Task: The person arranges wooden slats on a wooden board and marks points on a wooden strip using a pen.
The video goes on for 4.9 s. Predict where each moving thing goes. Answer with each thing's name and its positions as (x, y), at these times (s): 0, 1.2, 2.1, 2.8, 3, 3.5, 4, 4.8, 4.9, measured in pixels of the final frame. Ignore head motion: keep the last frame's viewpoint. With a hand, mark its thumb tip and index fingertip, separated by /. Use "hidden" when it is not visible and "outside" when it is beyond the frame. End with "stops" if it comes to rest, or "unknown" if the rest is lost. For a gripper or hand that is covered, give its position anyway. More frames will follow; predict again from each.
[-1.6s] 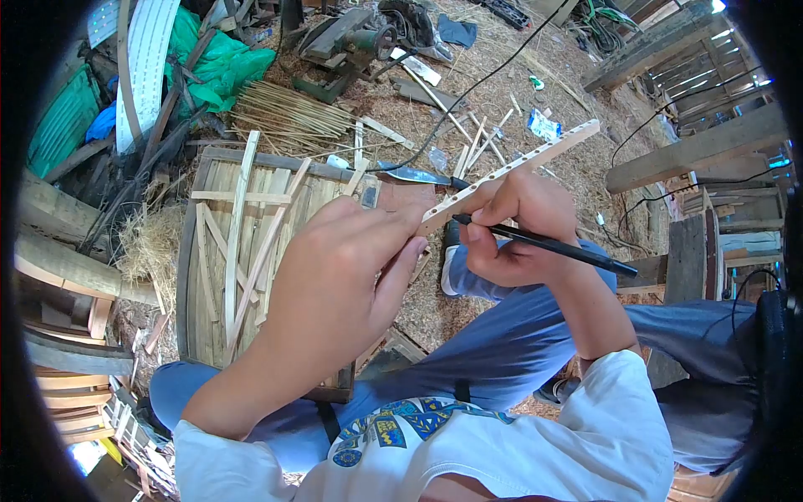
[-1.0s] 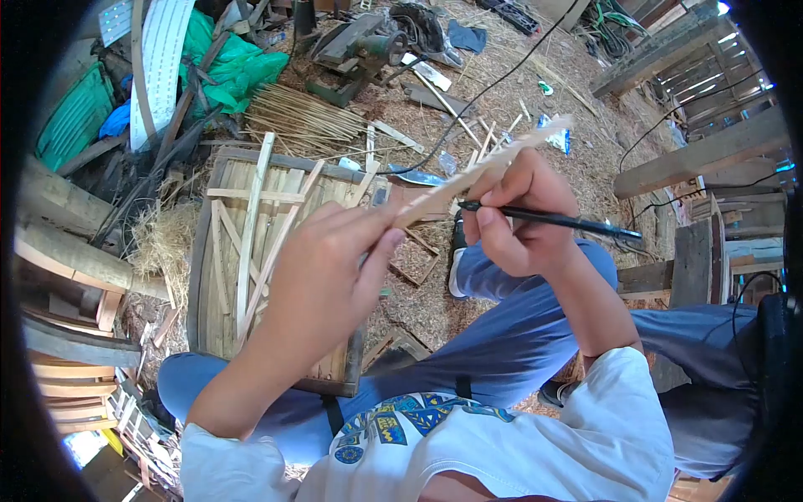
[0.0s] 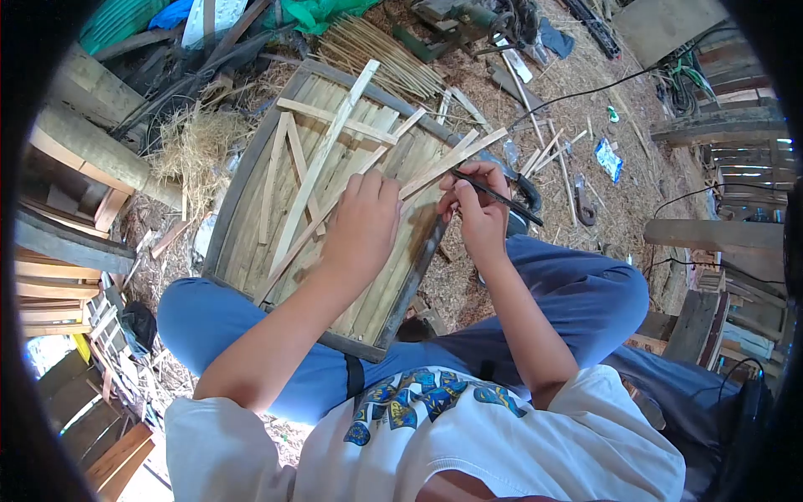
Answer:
wooden strip with holes: (442, 168) (438, 171) (439, 181) stops
black pen: (497, 197) (473, 195) (474, 200) (470, 195) (469, 195) (469, 194) (469, 194) (478, 195) (478, 195)
left hand: (398, 207)/(394, 194) (402, 214)/(398, 199) (405, 220)/(397, 208) (405, 217)/(395, 207) (405, 217)/(396, 207) (404, 218)/(396, 207) (404, 218)/(396, 208) (399, 224)/(392, 213) (398, 223)/(391, 213)
right hand: (459, 177)/(463, 170) (433, 194)/(440, 189) (431, 198)/(439, 196) (427, 198)/(436, 197) (427, 197)/(435, 197) (426, 197)/(435, 196) (426, 197)/(435, 196) (440, 191)/(447, 191) (438, 190)/(445, 191)

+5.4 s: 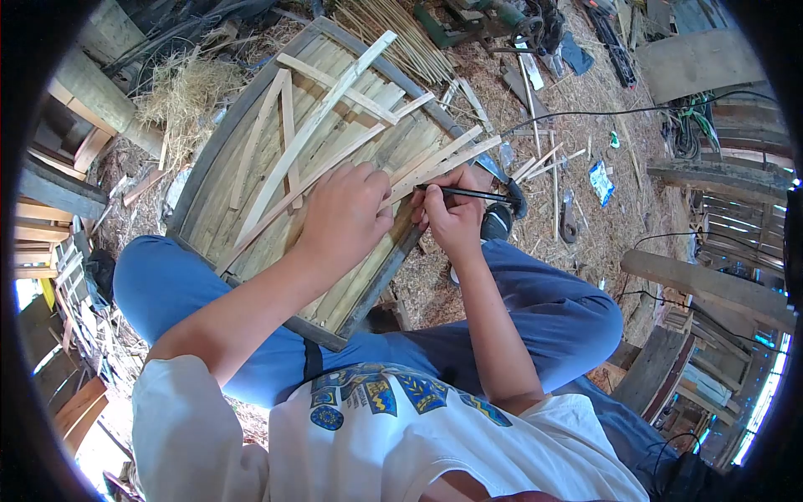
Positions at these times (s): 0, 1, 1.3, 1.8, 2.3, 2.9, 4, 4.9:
black pen: (467, 193) (466, 192) (466, 192) (468, 191) (478, 187) stops
right hand: (426, 184)/(436, 186) (426, 182)/(435, 185) (426, 182)/(433, 186) (427, 182)/(436, 185) (441, 176)/(448, 179) (439, 174)/(445, 179) (438, 174)/(445, 177) (444, 178)/(452, 180)

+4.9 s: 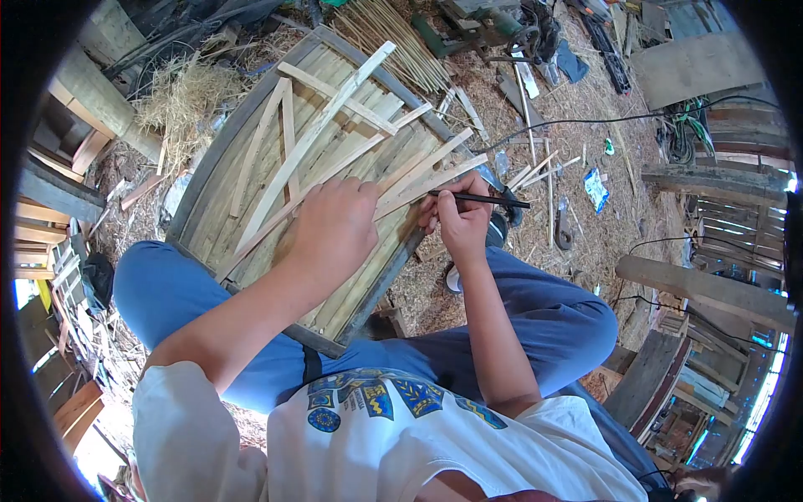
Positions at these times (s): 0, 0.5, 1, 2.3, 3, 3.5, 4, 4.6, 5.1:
left hand: (366, 225)/(364, 210) (366, 221)/(389, 200) (366, 220)/(390, 198) (364, 223)/(382, 201) stops

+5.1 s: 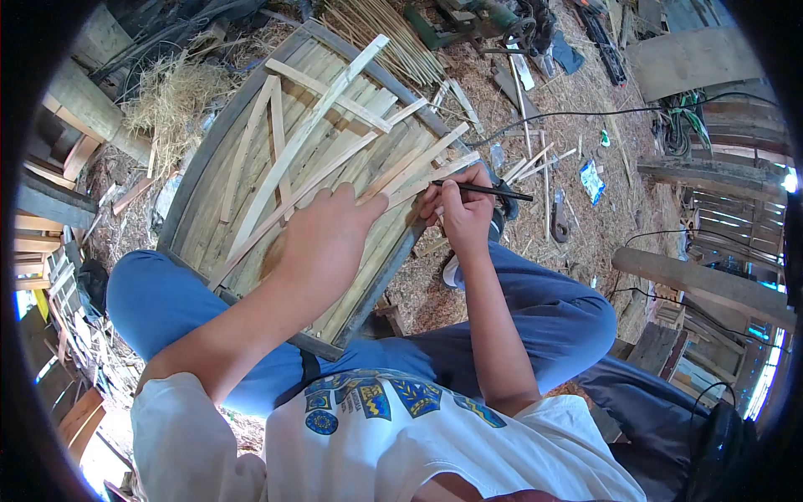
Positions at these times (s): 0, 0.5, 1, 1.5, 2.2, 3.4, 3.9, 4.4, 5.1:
left hand: (351, 227)/(374, 205) (353, 224)/(376, 203) (351, 228)/(373, 206) (346, 232)/(376, 201) (342, 232)/(392, 199) (346, 232)/(392, 199) (340, 235)/(387, 201) stops

